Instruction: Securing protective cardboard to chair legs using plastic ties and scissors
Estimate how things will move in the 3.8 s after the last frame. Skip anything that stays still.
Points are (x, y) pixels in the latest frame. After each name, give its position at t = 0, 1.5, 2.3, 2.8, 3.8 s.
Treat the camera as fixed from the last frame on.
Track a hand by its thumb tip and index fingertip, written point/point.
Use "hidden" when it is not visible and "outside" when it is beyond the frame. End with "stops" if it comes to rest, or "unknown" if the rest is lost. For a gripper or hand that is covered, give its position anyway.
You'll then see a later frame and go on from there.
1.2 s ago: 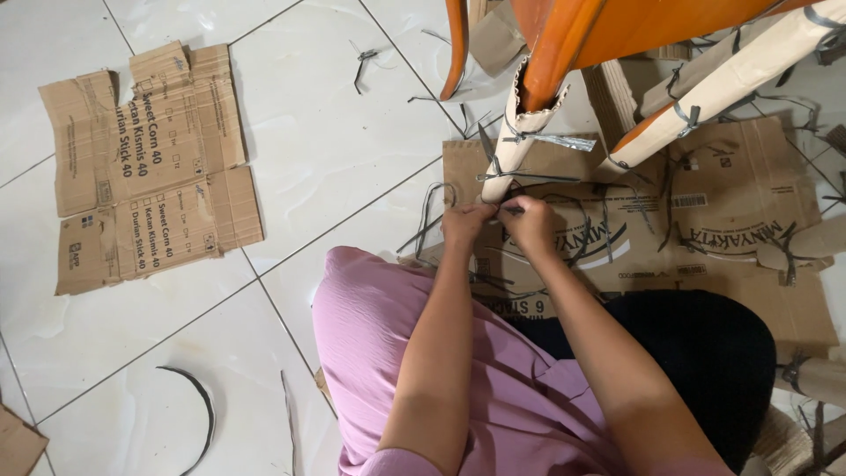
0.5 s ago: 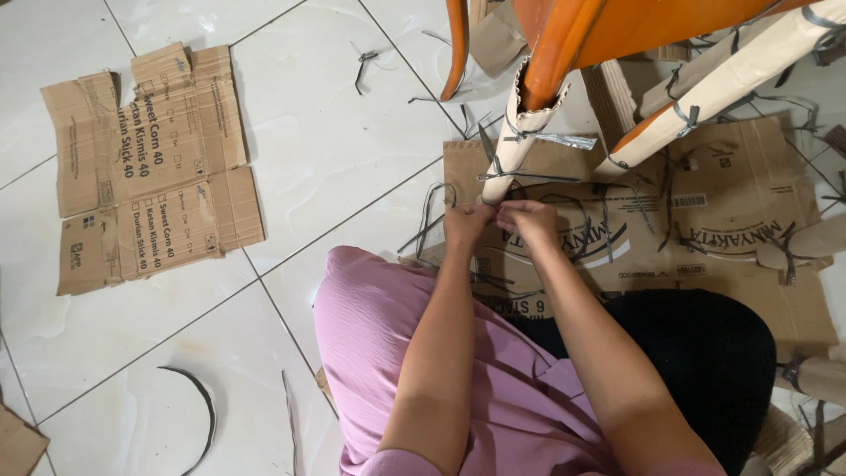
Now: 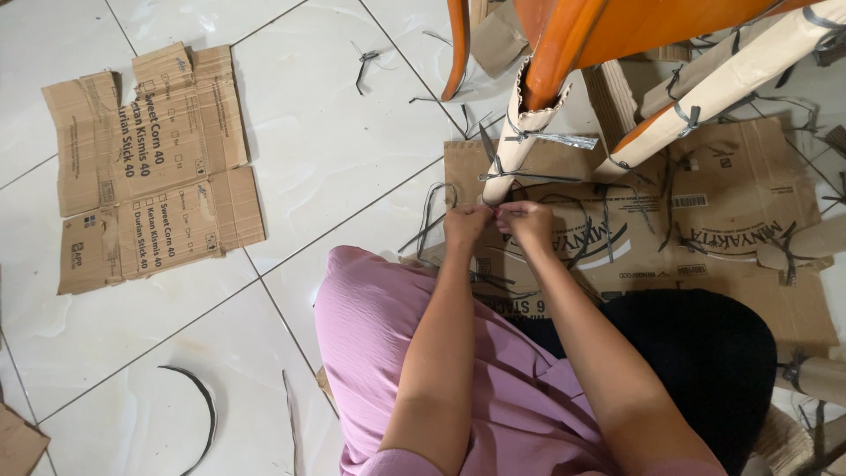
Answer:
dark grey plastic tie strip: (494, 210) (496, 207) (584, 237) (566, 233) hidden
left hand: (489, 210)/(489, 213) (487, 209)/(488, 207) (502, 249)/(501, 249) (519, 263)/(520, 262) (518, 195)/(496, 172)
right hand: (500, 212)/(502, 207) (498, 213)/(500, 201) (593, 224)/(593, 215) (561, 251)/(566, 257) (646, 171)/(670, 161)

